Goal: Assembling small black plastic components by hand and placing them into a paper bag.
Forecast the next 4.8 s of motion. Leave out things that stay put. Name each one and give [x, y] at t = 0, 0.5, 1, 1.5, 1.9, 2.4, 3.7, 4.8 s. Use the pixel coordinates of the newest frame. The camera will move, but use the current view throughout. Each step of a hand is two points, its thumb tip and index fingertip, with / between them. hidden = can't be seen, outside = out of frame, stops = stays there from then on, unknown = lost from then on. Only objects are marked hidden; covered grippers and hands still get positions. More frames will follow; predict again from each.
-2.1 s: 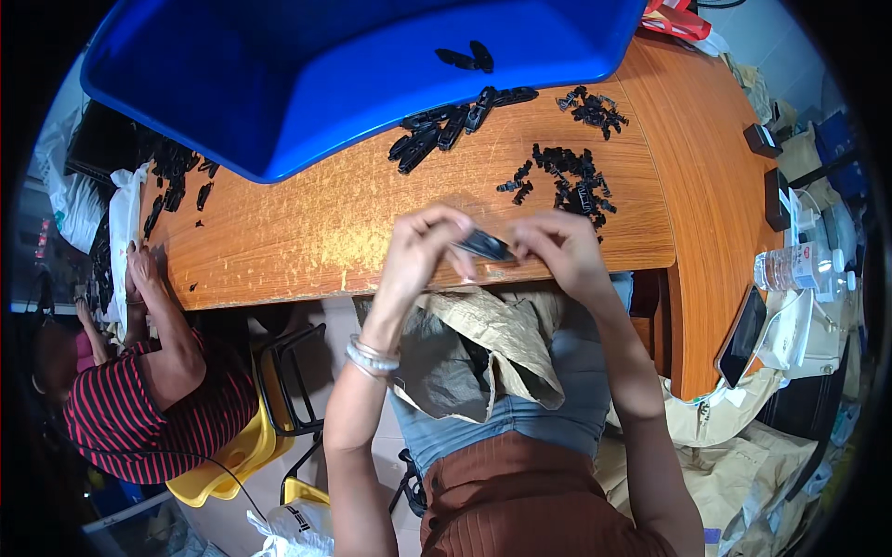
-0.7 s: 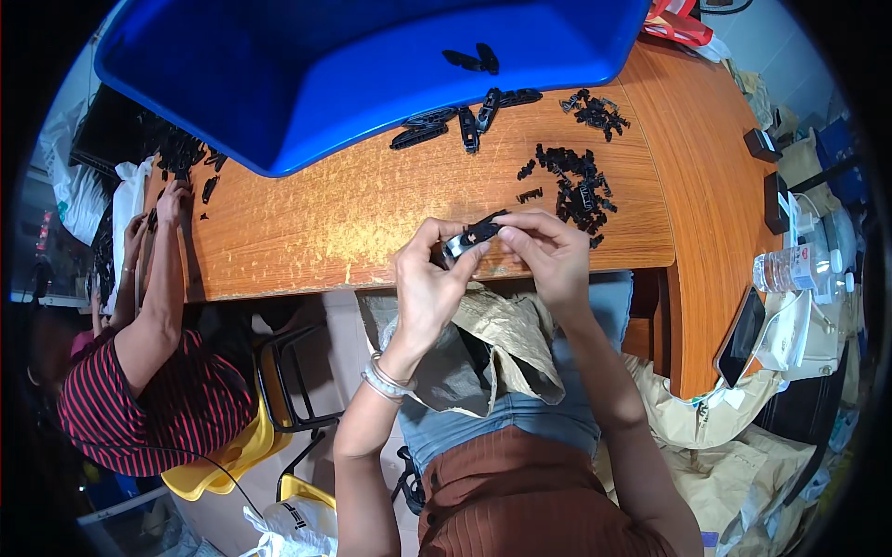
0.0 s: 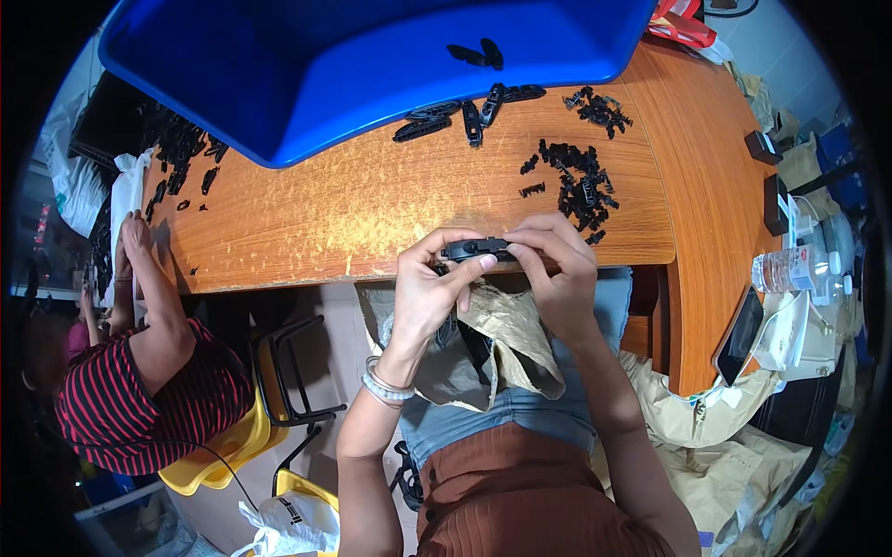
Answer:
black oblong plastic housing: [472, 123] [472, 123] [472, 123] [459, 133] [489, 230] [486, 240] hidden hidden
black oblong plastic housing: [492, 104] [492, 104] [492, 104] [492, 104] [492, 104] [492, 104] [477, 140] [477, 242]
small black plastic insert: [532, 189] [532, 189] [536, 191] [521, 192] [501, 227] hidden hidden hidden
small black plastic insert: [528, 163] [528, 163] [528, 163] [528, 163] [528, 163] [528, 163] [541, 186] [501, 237]
left hand: [489, 260]/[481, 242] [468, 269]/[472, 260] [467, 244]/[464, 247] [454, 151]/[445, 130] [482, 253]/[470, 229] [491, 255]/[482, 238] [477, 155]/[452, 146] [494, 249]/[488, 228]
right hand: [518, 245]/[512, 237] [508, 264]/[504, 244] [559, 188]/[557, 181] [536, 202]/[539, 194] [527, 234]/[526, 224] [516, 253]/[514, 238] [560, 190]/[551, 177] [532, 242]/[527, 230]

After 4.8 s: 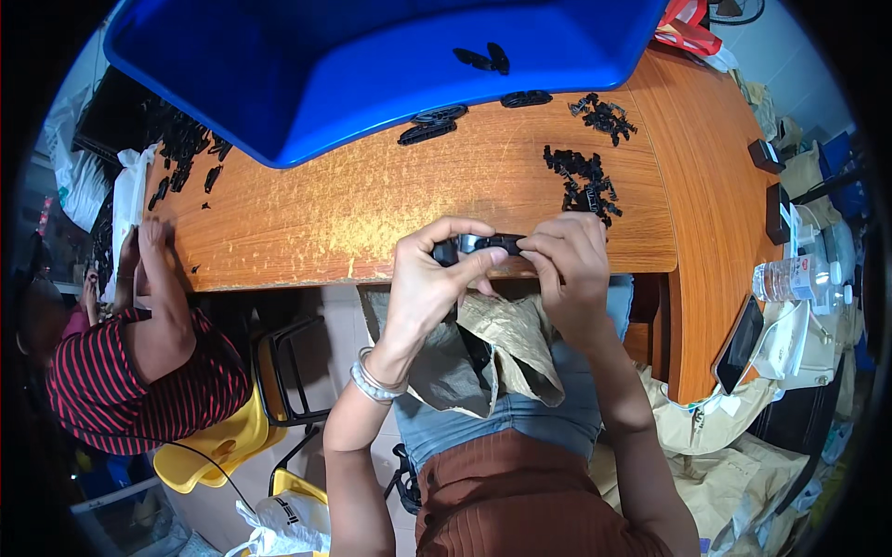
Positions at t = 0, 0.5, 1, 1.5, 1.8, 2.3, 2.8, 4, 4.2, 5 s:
black oblong plastic housing: [481, 248] [467, 283] hidden hidden hidden hidden hidden hidden hidden hidden
black oblong plastic housing: [426, 132] [426, 132] [426, 132] [447, 136] [467, 154] [517, 216] [516, 227] hidden hidden hidden
black oblong plastic housing: [440, 116] [440, 116] [440, 116] [440, 116] [440, 116] [440, 116] [440, 116] [460, 124] [485, 153] [495, 210]
small black plastic insert: hidden hidden hidden hidden [536, 149] [529, 216] hidden hidden hidden hidden
small black plastic insert: hidden hidden hidden hidden hidden hidden hidden [569, 119] [576, 119] [512, 207]
left hand: [497, 254]/[492, 233] [468, 290]/[466, 277] [453, 258]/[452, 263] [430, 155]/[422, 142] [456, 178]/[450, 167] [506, 238]/[502, 216] [502, 243]/[493, 224] [453, 142]/[442, 130] [469, 151]/[472, 145] [506, 231]/[501, 205]
right hand: [535, 248]/[531, 236] [500, 294]/[487, 278] [597, 185]/[592, 177] [543, 157]/[536, 150] [539, 158]/[530, 145] [550, 216]/[544, 204] [526, 251]/[523, 223] [577, 121]/[578, 114] [574, 120]/[575, 112] [530, 207]/[530, 202]

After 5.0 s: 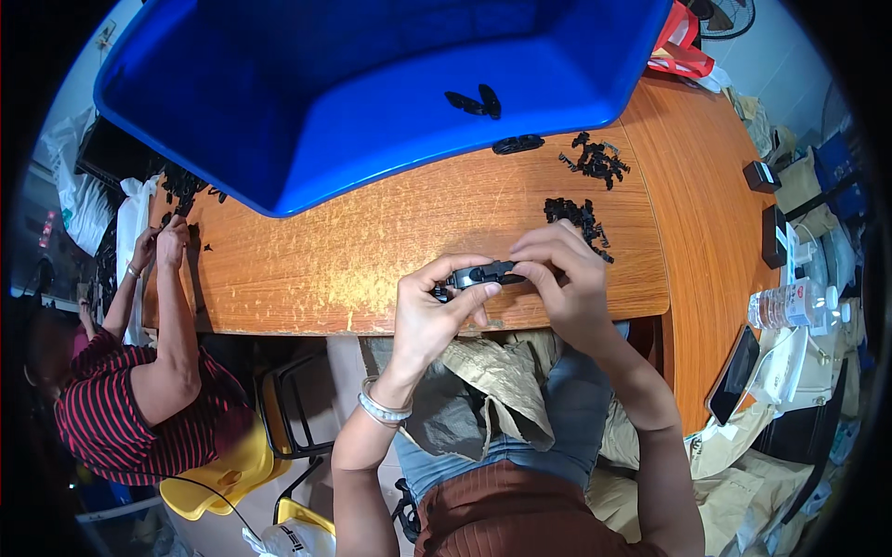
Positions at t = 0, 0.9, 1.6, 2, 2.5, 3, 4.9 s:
black oblong plastic housing: [484, 274] [468, 391] hidden hidden hidden hidden hidden
black oblong plastic housing: [517, 143] [517, 143] [521, 145] [501, 204] [471, 257] [484, 296] hidden
black oblong plastic housing: [464, 103] [464, 103] [464, 103] [464, 103] [464, 103] [464, 103] [494, 251]
small black plastic insert: [567, 162] [567, 162] [567, 162] [567, 160] [538, 200] [491, 294] hidden
left hand: [495, 292]/[491, 266] [445, 410]/[454, 402] [510, 154]/[505, 141] [492, 216]/[485, 209] [476, 269]/[468, 254] [492, 308]/[489, 283] [495, 270]/[488, 236]
right hand: [518, 268]/[518, 263] [579, 233]/[564, 218] [541, 207]/[546, 202] [573, 161]/[571, 158] [559, 205]/[560, 191] [520, 296]/[512, 287] [548, 235]/[540, 226]

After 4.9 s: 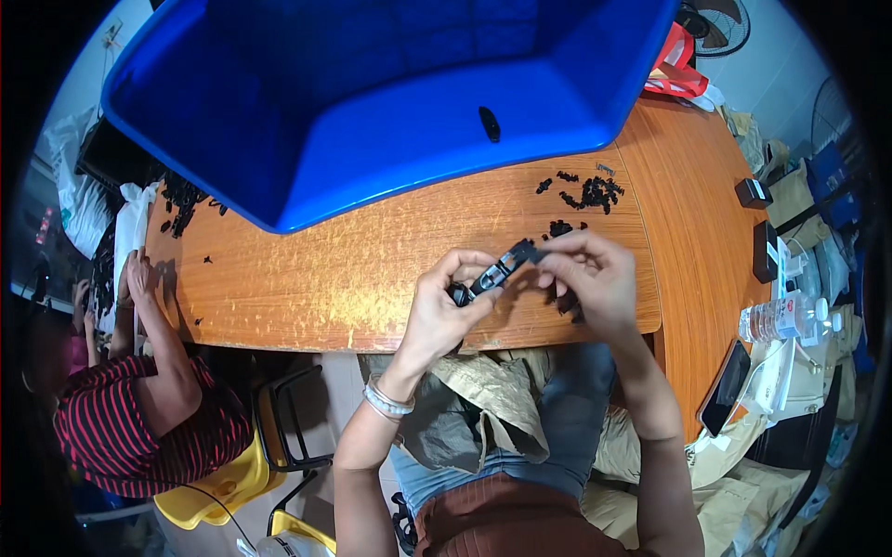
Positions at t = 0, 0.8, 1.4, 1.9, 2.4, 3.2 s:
black oblong plastic housing: [495, 274] [488, 312] [475, 318] hidden hidden hidden
black oblong plastic housing: [489, 124] [489, 124] [489, 124] [489, 124] [489, 124] [520, 276]
small black plastic insert: [531, 253] [508, 310] hidden hidden hidden hidden
left hand: [495, 292]/[489, 259] [496, 329]/[487, 302] [479, 328]/[471, 312] [454, 414]/[453, 401] [481, 192]/[483, 190] [519, 294]/[520, 262]
right hand: [546, 260]/[539, 251] [521, 304]/[515, 300] [504, 322]/[504, 299] [549, 282]/[534, 273] [548, 192]/[537, 186] [587, 261]/[575, 250]

